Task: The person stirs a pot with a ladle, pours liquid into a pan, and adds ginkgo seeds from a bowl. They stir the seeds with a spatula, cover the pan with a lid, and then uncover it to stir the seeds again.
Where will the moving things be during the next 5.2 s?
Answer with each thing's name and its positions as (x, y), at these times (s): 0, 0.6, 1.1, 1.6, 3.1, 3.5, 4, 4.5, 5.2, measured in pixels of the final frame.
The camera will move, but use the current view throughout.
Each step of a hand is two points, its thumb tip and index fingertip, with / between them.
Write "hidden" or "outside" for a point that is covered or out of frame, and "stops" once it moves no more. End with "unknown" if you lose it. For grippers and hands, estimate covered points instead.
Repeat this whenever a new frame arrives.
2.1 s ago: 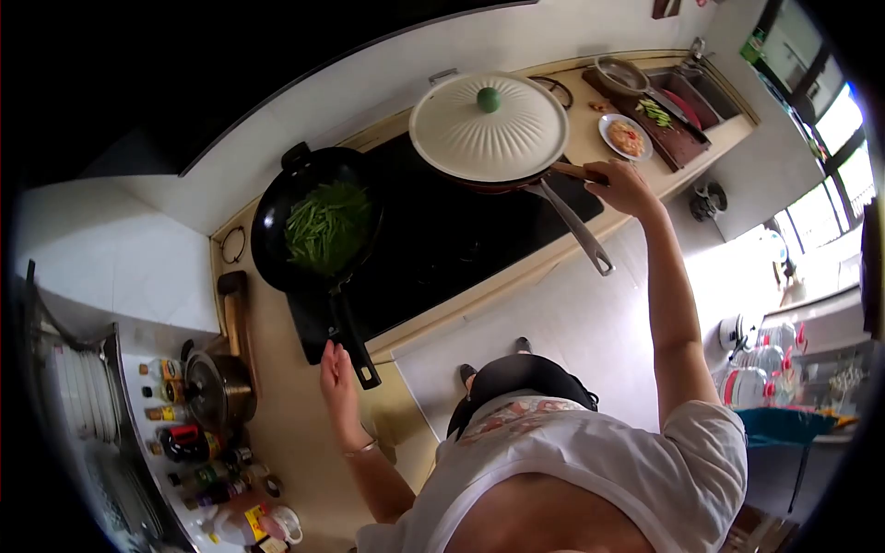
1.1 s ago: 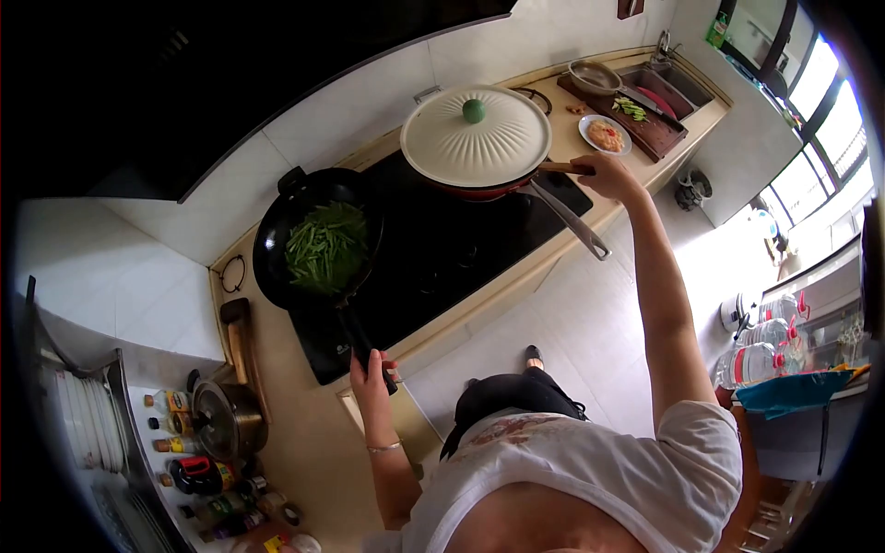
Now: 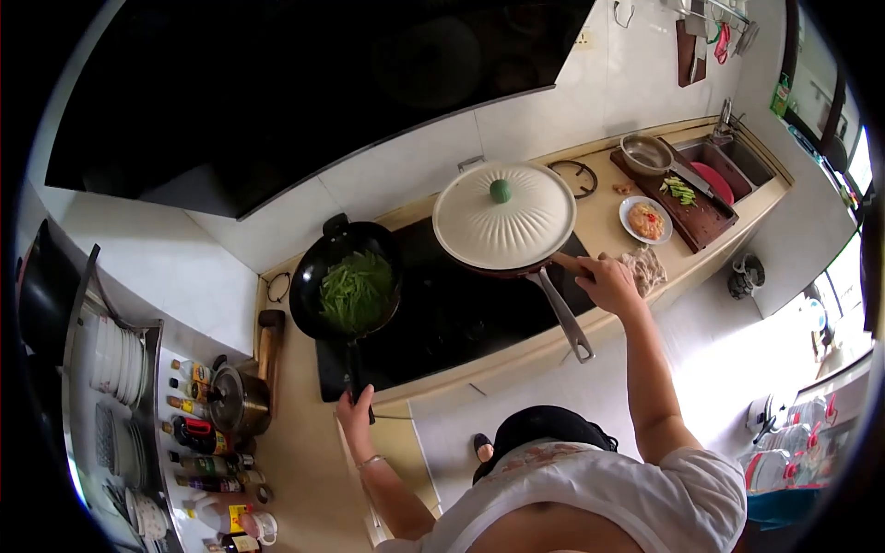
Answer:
wooden spatula: (566, 261) (567, 261) (563, 261) (568, 260) (583, 255) (581, 255) (575, 257) (575, 258) (585, 256)
left hand: (368, 386)/(362, 384) (372, 361)/(343, 351) (425, 346)/(404, 333) (503, 200)/(496, 177) (503, 203)/(498, 177) (477, 296)/(470, 280) (459, 382)/(451, 370) (480, 349)/(471, 334) (503, 217)/(499, 194)
right hand: (581, 282)/(580, 269) (581, 279)/(580, 266) (580, 276)/(583, 260) (581, 279)/(582, 262) (602, 275)/(600, 262) stops

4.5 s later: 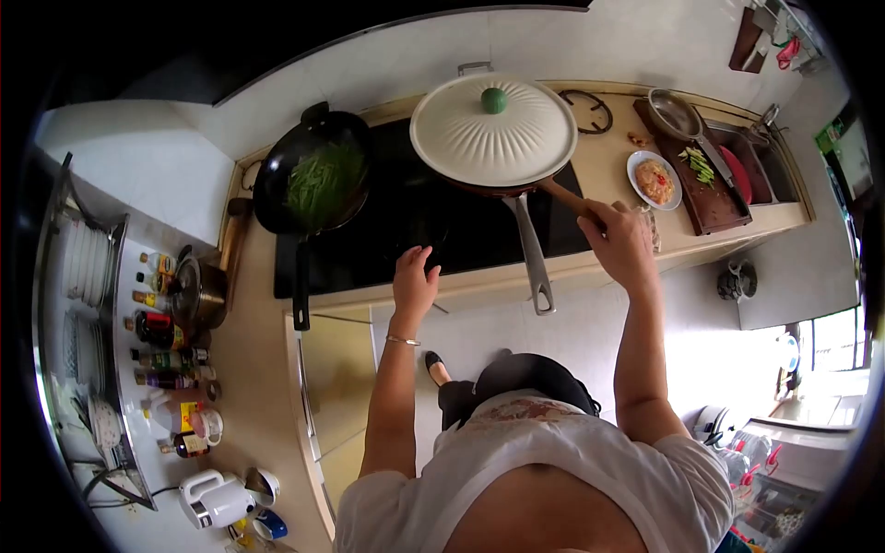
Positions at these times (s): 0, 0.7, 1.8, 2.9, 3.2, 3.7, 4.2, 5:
left hand: (436, 268)/(429, 249) (489, 127)/(490, 101) (493, 106)/(501, 89) stops

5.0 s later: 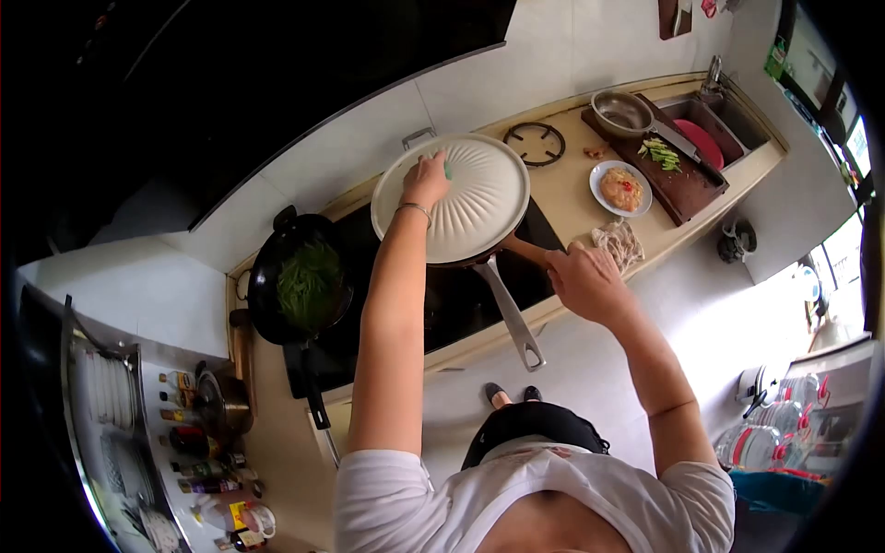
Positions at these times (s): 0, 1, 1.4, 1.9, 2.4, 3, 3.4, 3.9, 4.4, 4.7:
cream lid with green knob: (451, 198) (426, 157) (437, 147) (457, 146) (455, 158) (433, 160) (443, 157) (441, 156) (453, 153) (448, 156)
wooden spatula: (523, 249) (500, 194) (473, 196) (503, 193) (517, 178) (478, 172) (511, 209) (469, 175) (542, 185) (509, 182)
left hand: (441, 178)/(440, 159) (405, 149)/(392, 137) (416, 141)/(401, 130) (436, 140)/(420, 127) (432, 149)/(414, 135) (410, 154)/(395, 141) (419, 150)/(402, 137) (417, 148)/(401, 135) (430, 144)/(414, 130) (424, 147)/(408, 133)
right hand: (559, 272)/(555, 261) (527, 200)/(525, 202) (500, 201)/(498, 203) (523, 190)/(523, 192) (536, 170)/(537, 172) (491, 177)/(492, 179) (532, 204)/(531, 204) (480, 180)/(480, 181) (559, 174)/(560, 175) (522, 174)/(523, 175)

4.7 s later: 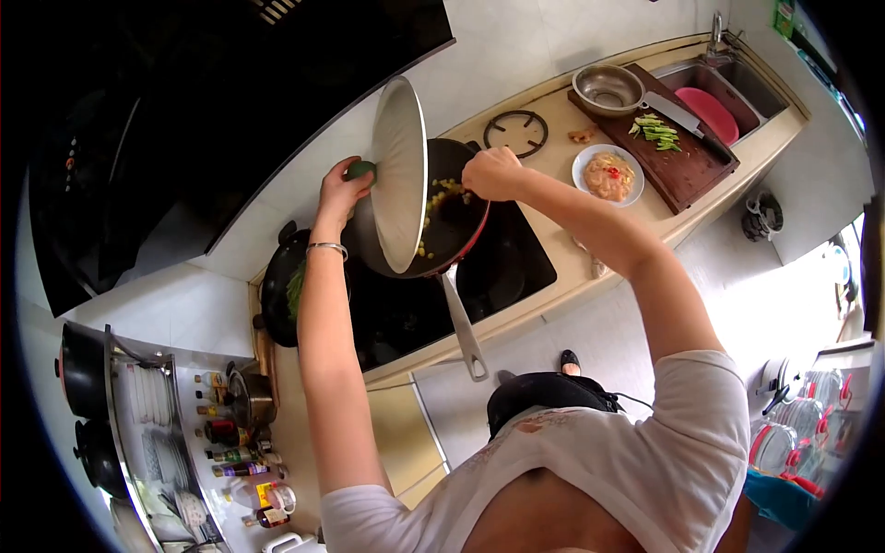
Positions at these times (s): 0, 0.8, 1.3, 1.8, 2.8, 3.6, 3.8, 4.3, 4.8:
cream lid with green knob: (398, 174) (395, 176) (390, 179) (404, 174) (372, 177) (388, 177) (390, 177) (390, 177) (383, 179)
wooden spatula: (460, 192) (466, 236) (439, 182) (480, 189) (418, 208) (442, 245) (464, 220) (453, 237) (441, 216)
left hand: (370, 172)/(359, 158) (366, 176)/(355, 160) (362, 178)/(351, 162) (375, 172)/(364, 156) (344, 179)/(333, 164) (359, 174)/(349, 159) (362, 175)/(351, 158) (362, 175)/(350, 157) (355, 176)/(343, 160)
right hand: (473, 183)/(478, 182) (480, 217)/(483, 214) (463, 183)/(460, 182) (493, 171)/(499, 169) (431, 199)/(427, 198) (463, 226)/(467, 228) (476, 202)/(481, 206) (471, 226)/(474, 225) (448, 228)/(448, 230)

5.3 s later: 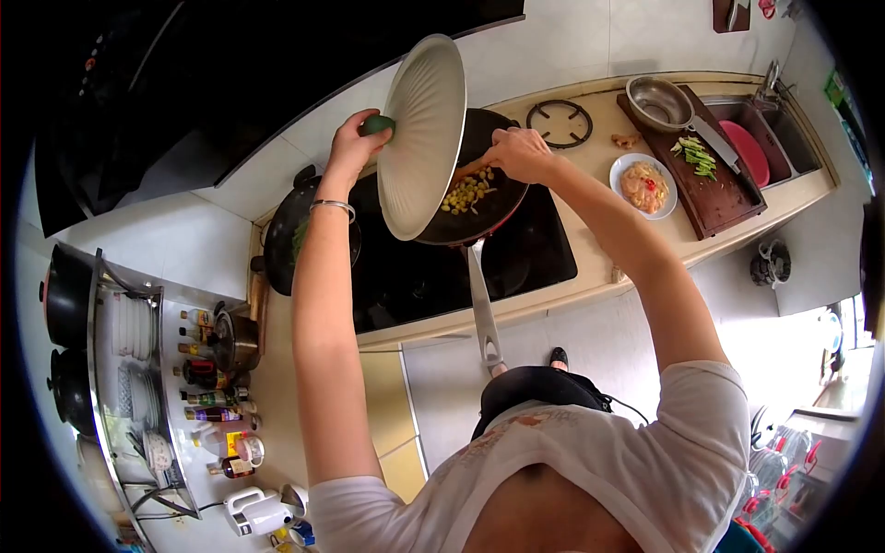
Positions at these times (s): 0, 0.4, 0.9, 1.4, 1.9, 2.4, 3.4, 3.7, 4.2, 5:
cream lid with green knob: (422, 137) (432, 136) (454, 132) (394, 152) (303, 227) (309, 236) stops
wooden spatula: (472, 167) (487, 166) (509, 175) (517, 176) (511, 182) (506, 193) (506, 204) (505, 202) (513, 203) (508, 212)
left hand: (390, 131)/(379, 112) (403, 128)/(391, 110) (425, 123)/(415, 104) (364, 142)/(350, 121) (289, 213)/(281, 198) (295, 225)/(292, 210) (330, 282)/(323, 271) (430, 326)/(428, 318) (441, 340)/(439, 335) (484, 343)/(496, 326)
right hand: (493, 164)/(483, 163) (507, 168)/(499, 167) (534, 180)/(530, 181) (546, 180)/(543, 175) (546, 198)/(546, 191) (539, 211)/(543, 203) (538, 231)/(539, 220) (542, 229)/(541, 216) (557, 228)/(553, 216) (543, 248)/(544, 233)

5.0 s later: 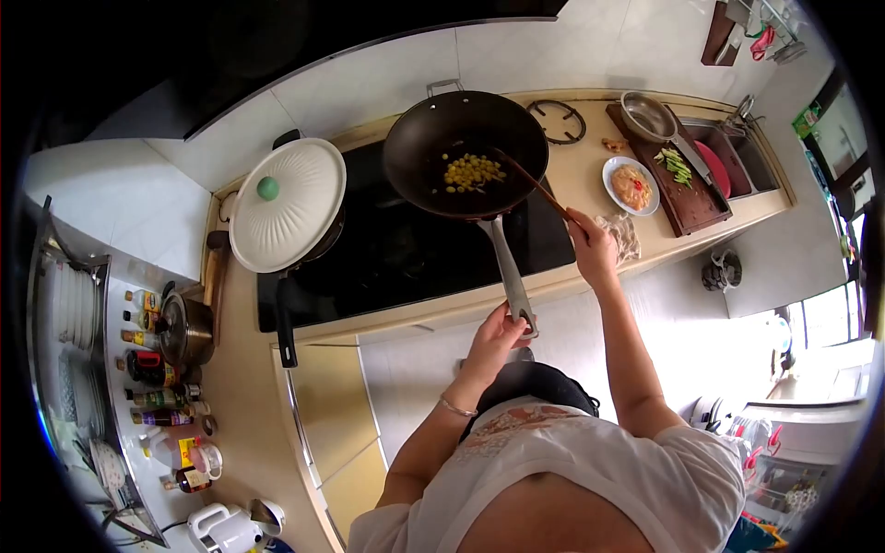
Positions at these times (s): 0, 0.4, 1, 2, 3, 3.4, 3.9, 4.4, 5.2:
left hand: (519, 317)/(524, 301) (522, 326)/(526, 305) (450, 337)/(445, 315) (435, 346)/(435, 329) stops
right hand: (573, 225)/(571, 212) (568, 231)/(567, 218) (570, 228)/(567, 215) (564, 235)/(564, 220) (563, 241)/(562, 227) (563, 240)/(561, 227) (561, 241)/(560, 228) (562, 240)/(559, 226) (561, 231)/(557, 220)

